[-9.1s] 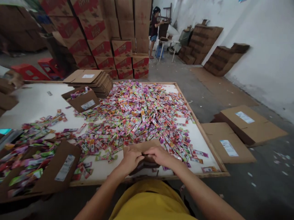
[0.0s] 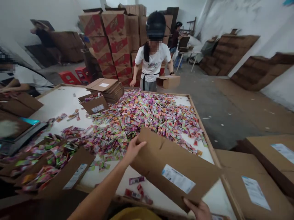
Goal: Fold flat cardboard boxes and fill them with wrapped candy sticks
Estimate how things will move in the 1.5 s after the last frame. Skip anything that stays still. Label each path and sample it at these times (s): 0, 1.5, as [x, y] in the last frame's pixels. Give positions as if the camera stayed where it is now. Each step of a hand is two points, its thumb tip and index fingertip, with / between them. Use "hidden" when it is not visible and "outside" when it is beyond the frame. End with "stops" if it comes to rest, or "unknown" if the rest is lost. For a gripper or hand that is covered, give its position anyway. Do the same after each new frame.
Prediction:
brown cardboard box with white label: [174, 171] [126, 186]
left hand: [147, 143]/[145, 137] [113, 179]/[113, 176]
right hand: [185, 196]/[186, 189] [136, 196]/[139, 171]

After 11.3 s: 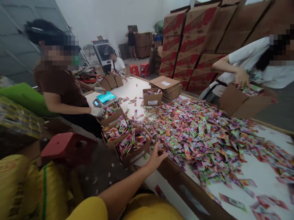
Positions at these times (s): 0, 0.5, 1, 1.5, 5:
brown cardboard box with white label: [184, 186] [189, 184] [176, 192] [175, 188] hidden
left hand: [166, 153]/[162, 144] [166, 161]/[164, 147] [161, 175]/[168, 167] [165, 175]/[168, 176] [175, 160]/[184, 152]

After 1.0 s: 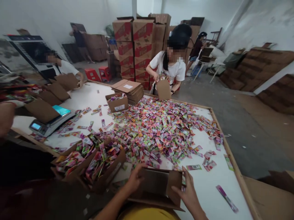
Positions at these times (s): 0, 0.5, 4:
left hand: [141, 179]/[146, 167] [143, 178]/[147, 176] [150, 157]/[155, 146]
right hand: [173, 183]/[179, 168] [171, 198]/[172, 182] [175, 156]/[173, 147]

